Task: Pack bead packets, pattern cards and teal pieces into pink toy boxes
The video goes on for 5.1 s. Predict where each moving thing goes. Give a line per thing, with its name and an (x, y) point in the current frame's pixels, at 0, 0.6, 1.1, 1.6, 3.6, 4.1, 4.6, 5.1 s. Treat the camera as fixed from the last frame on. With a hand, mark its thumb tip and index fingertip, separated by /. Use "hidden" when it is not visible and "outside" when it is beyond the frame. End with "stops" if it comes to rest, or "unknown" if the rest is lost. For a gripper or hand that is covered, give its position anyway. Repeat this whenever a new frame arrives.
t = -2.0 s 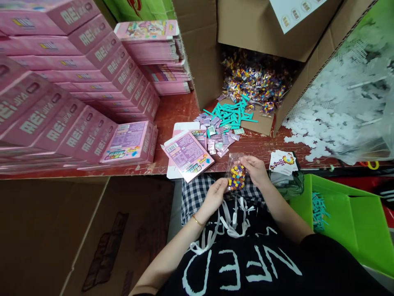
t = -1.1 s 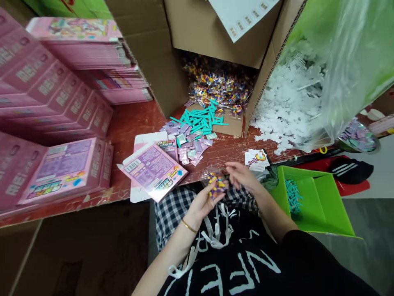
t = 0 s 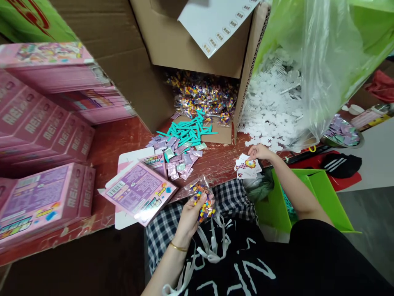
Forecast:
clear packet of colorful beads: (203, 201) (225, 197) (226, 191) (210, 196) hidden hidden hidden hidden
pink toy box: (139, 192) (139, 192) (139, 192) (139, 192) (139, 192) (157, 204) (173, 215) (200, 238)
white pattern card: (247, 164) (241, 180) (260, 160) (246, 119) hidden (161, 162) (172, 175) (185, 191)
teal T-shaped piece: hidden hidden hidden hidden (199, 183) (163, 162) (176, 172) (195, 186)
white pegboard: hidden hidden hidden hidden hidden (164, 181) (179, 193) (201, 209)
left hand: (208, 195)/(208, 194) (228, 191)/(230, 191) (226, 185)/(230, 184) (210, 191)/(213, 188) unknown
right hand: (248, 161)/(250, 156) (252, 182)/(255, 183) (262, 167)/(263, 171) (242, 119)/(243, 122) (194, 196)/(202, 170) (156, 171)/(158, 163) unknown

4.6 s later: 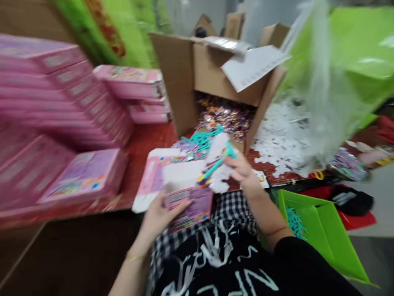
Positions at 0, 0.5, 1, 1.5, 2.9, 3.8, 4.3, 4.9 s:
pink toy box: (188, 206) (208, 231) (204, 228) (200, 227) (83, 174) (77, 170) stops
pink toy box: (157, 174) (157, 174) (157, 174) (157, 174) (157, 174) (143, 187) (190, 207) (203, 222)
white pattern card: (194, 170) (205, 183) hidden hidden hidden hidden hidden hidden
teal T-shaped piece: (197, 170) (212, 181) hidden hidden hidden hidden hidden hidden
white pegboard: (196, 187) (214, 202) hidden hidden hidden hidden hidden hidden
left hand: (189, 200)/(182, 192) (204, 226)/(197, 214) (199, 216)/(193, 210) (192, 206)/(183, 205) (103, 216)/(112, 205) (152, 208)/(107, 198) (175, 206)/(182, 202) (199, 198)/(187, 195)

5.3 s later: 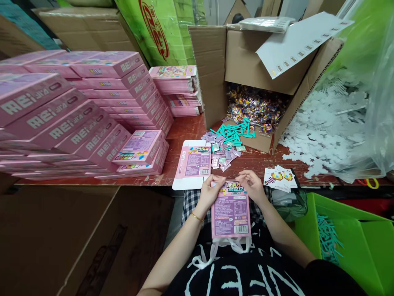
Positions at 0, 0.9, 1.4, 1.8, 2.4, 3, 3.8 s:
pink toy box: (231, 210) (230, 212) (223, 190) (225, 175) (237, 216) (220, 186) (194, 166)
left hand: (225, 179)/(222, 181) (231, 188)/(225, 183) (214, 170)/(207, 168) (206, 159)/(202, 158) (234, 215)/(223, 205) (213, 201)/(199, 193) (194, 161)/(188, 158)
right hand: (237, 180)/(241, 174) (238, 192)/(237, 189) (246, 214)/(242, 180) (242, 187)/(242, 181) (229, 192)/(231, 198) (261, 146)/(264, 143) (282, 173)/(289, 171)

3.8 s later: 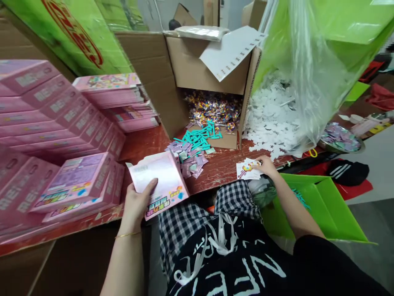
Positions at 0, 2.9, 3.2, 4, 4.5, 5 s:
pink toy box: (159, 183) (151, 186) stops
white pattern card: (247, 169) (274, 122) (257, 146) (195, 187) (197, 186) (203, 189)
white pegboard: hidden hidden (259, 135) (205, 199) (208, 197) (211, 204)
clear packet of colorful beads: hidden (224, 120) (221, 127) (188, 169) (186, 170) (189, 172)
teal T-shaped piece: hidden hidden hidden hidden (210, 139) (195, 183)
left hand: (157, 179)/(151, 177) (223, 117)/(223, 116) (212, 125)/(210, 126) (195, 188)/(192, 186) (193, 188)/(191, 182) (199, 189)/(196, 183)
right hand: (251, 166)/(256, 161) (275, 118)/(279, 119) (256, 142)/(260, 136) (207, 147)/(212, 147) (207, 143)/(208, 140) (196, 172)/(197, 165)

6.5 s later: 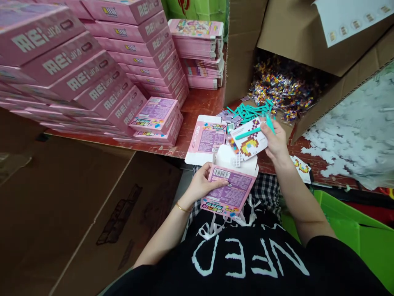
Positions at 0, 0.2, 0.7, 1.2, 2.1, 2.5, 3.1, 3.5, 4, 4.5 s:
pink toy box: (229, 188) (228, 187) (225, 188) (228, 185) (240, 180) (238, 189) (236, 190) (234, 195) (217, 151) (148, 117)
white pattern card: (249, 139) (239, 160) hidden hidden hidden hidden hidden hidden hidden hidden
teal T-shaped piece: (257, 129) (245, 160) (242, 193) (244, 196) (231, 181) hidden hidden hidden hidden hidden
left hand: (227, 184)/(220, 173) (228, 173)/(221, 169) (223, 168)/(221, 168) (225, 170)/(221, 167) (232, 191)/(221, 176) (228, 180)/(219, 165) (234, 168)/(226, 162) (232, 164)/(231, 166) (170, 164)/(170, 159) (154, 140)/(124, 133)
right hand: (257, 126)/(256, 121) (245, 155)/(240, 146) (241, 154)/(239, 156) (238, 204)/(243, 182) (235, 195)/(235, 172) (257, 183)/(266, 163) (242, 168)/(244, 165) (250, 167)/(245, 165) (221, 132)/(224, 130) (164, 86)/(165, 98)

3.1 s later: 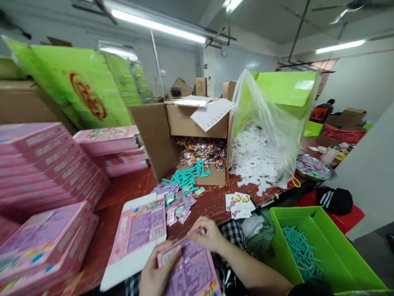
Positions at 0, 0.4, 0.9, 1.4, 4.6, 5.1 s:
pink toy box: (192, 270) (190, 281) (158, 236) (27, 253) (34, 244) (34, 244)
pink toy box: (139, 233) (139, 233) (139, 233) (139, 233) (150, 231) (153, 228)
left hand: (178, 242)/(171, 241) (177, 239)/(179, 243) outside (42, 285)/outside (119, 265)/(114, 259) (146, 241)/(121, 240)
right hand: (187, 237)/(190, 232) (195, 230)/(193, 231) (158, 210)/(163, 206) (75, 195)/(76, 207) (245, 242)/(250, 245) (140, 215)/(144, 208)

